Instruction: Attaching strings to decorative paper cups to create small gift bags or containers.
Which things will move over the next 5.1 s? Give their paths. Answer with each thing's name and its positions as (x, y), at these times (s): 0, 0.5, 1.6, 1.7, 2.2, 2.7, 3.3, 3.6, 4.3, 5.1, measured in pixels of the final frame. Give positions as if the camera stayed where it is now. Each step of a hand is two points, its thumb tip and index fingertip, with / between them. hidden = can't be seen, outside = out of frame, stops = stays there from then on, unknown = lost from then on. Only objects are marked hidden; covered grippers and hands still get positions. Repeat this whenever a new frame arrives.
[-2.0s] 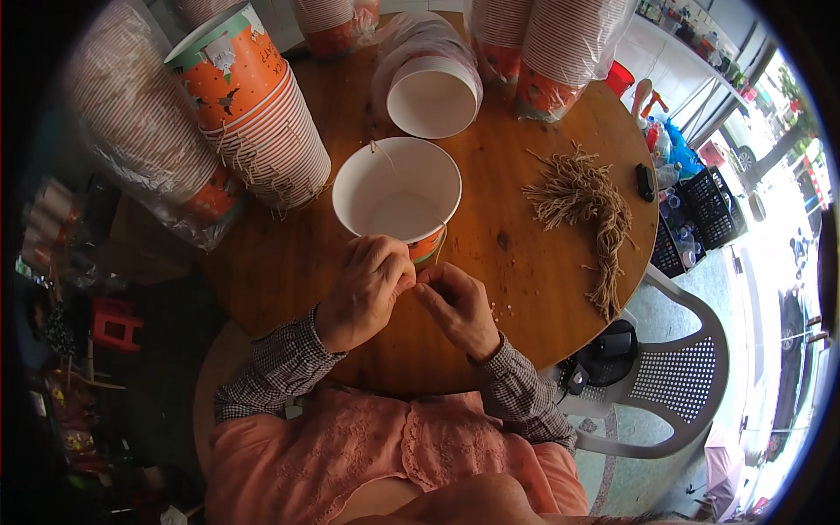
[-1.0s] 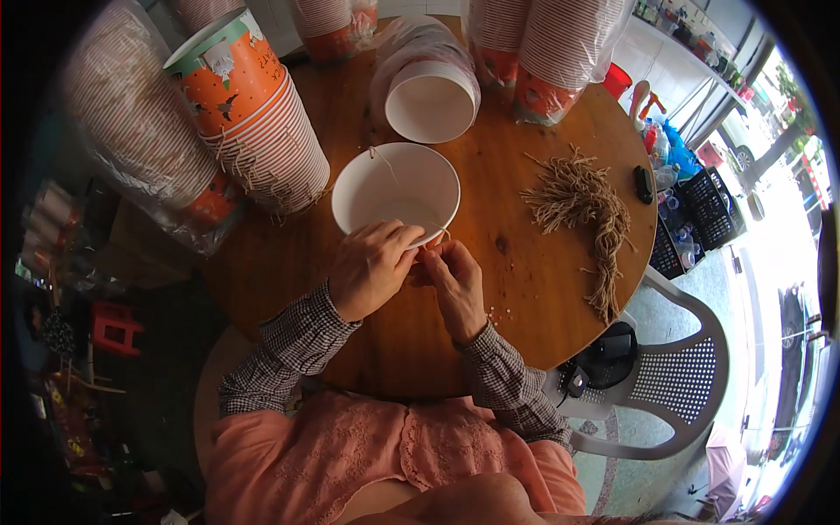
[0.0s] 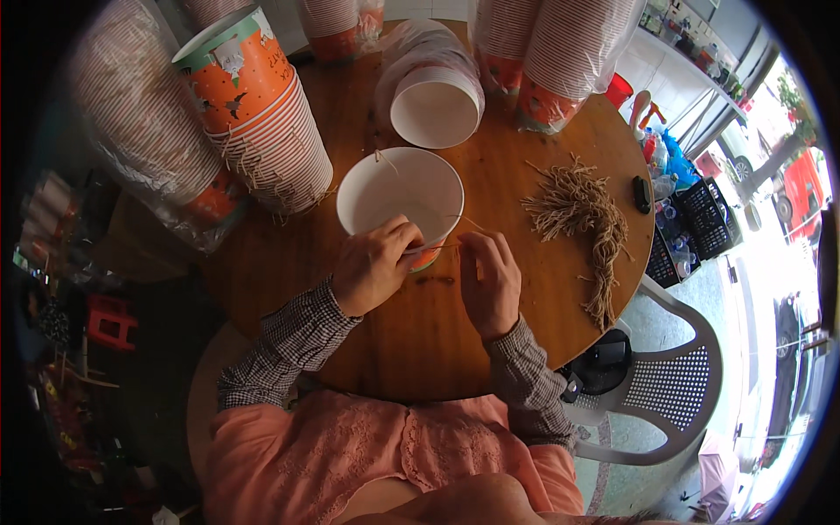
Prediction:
orange paper cup with white interior: (400, 206) (407, 206) (407, 202) (406, 203) (421, 212) (428, 212) (423, 215) (425, 210) (422, 207) (412, 216)
piece of tan twine: (459, 226) (415, 221) (435, 229) (436, 227) (448, 220) (439, 228) (445, 250) (437, 241) (427, 222) (414, 211)
left hand: (423, 250)/(415, 243) (417, 231)/(410, 225) (429, 235)/(427, 227) (425, 238)/(424, 228) (439, 252)/(435, 242) (437, 246)/(433, 239) (427, 263)/(424, 250) (421, 247)/(419, 239) (417, 233)/(416, 231) (406, 226)/(412, 209)
right hand: (467, 251)/(464, 234) (448, 239)/(439, 225) (452, 211)/(451, 209) (453, 210)/(453, 207) (461, 203)/(460, 190) (461, 263)/(464, 242) (464, 242)/(469, 233) (463, 238)/(464, 234) (465, 230)/(465, 228) (429, 216)/(423, 205)

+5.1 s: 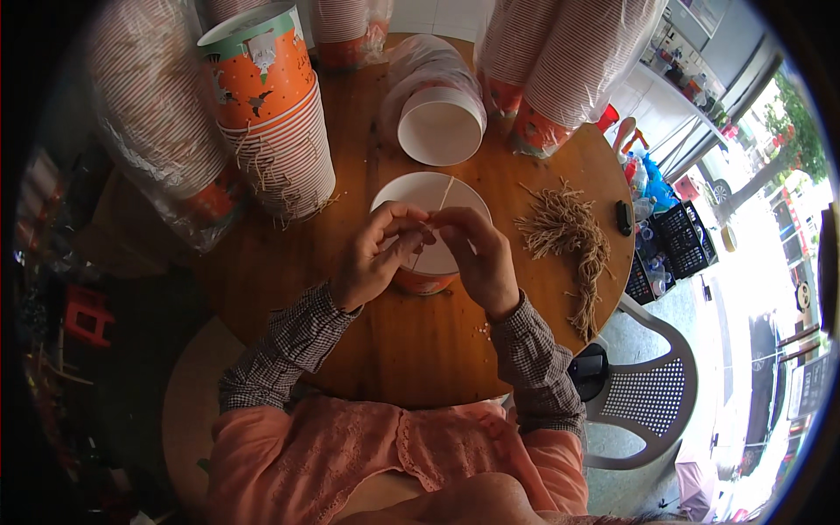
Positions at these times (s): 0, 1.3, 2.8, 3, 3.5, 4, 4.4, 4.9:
piece of tan twine: (430, 224) (422, 237) (429, 251) (425, 250) (430, 247) (434, 252) (458, 249) (487, 228)
left hand: (423, 238)/(428, 223) (414, 234)/(423, 242) (419, 259)/(418, 252) (418, 258)/(417, 251) (421, 257)/(419, 250) (426, 256)/(421, 246) (412, 272)/(408, 269) (406, 253)/(408, 245)
right hand: (445, 231)/(440, 220) (433, 248)/(435, 236) (443, 250)/(440, 242) (441, 252)/(437, 246) (455, 235)/(453, 238) (447, 260)/(446, 237) (496, 246)/(496, 215) (501, 272)/(497, 255)

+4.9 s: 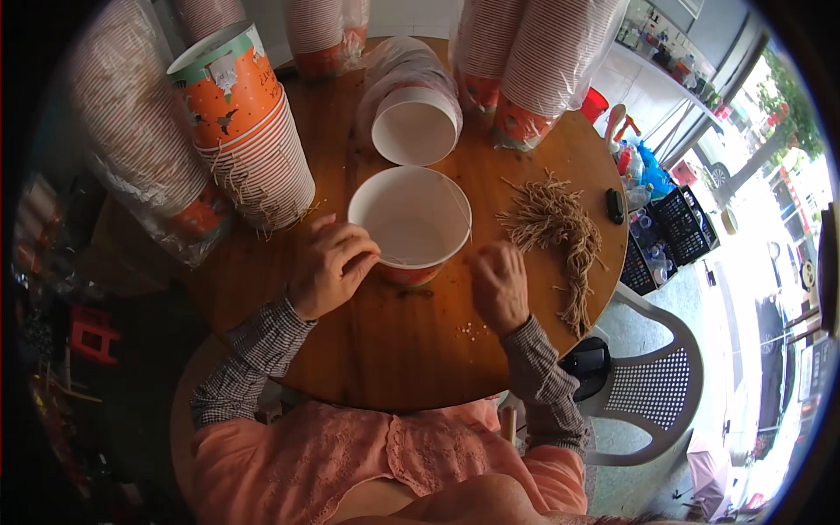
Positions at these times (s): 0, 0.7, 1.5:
orange paper cup with white interior: (409, 223) (396, 212) (234, 87)
left hand: (378, 256)/(378, 248) (339, 181)/(333, 169) (233, 182)/(235, 194)
right hand: (481, 270)/(475, 253) (482, 206)/(473, 197) (473, 223)/(468, 222)

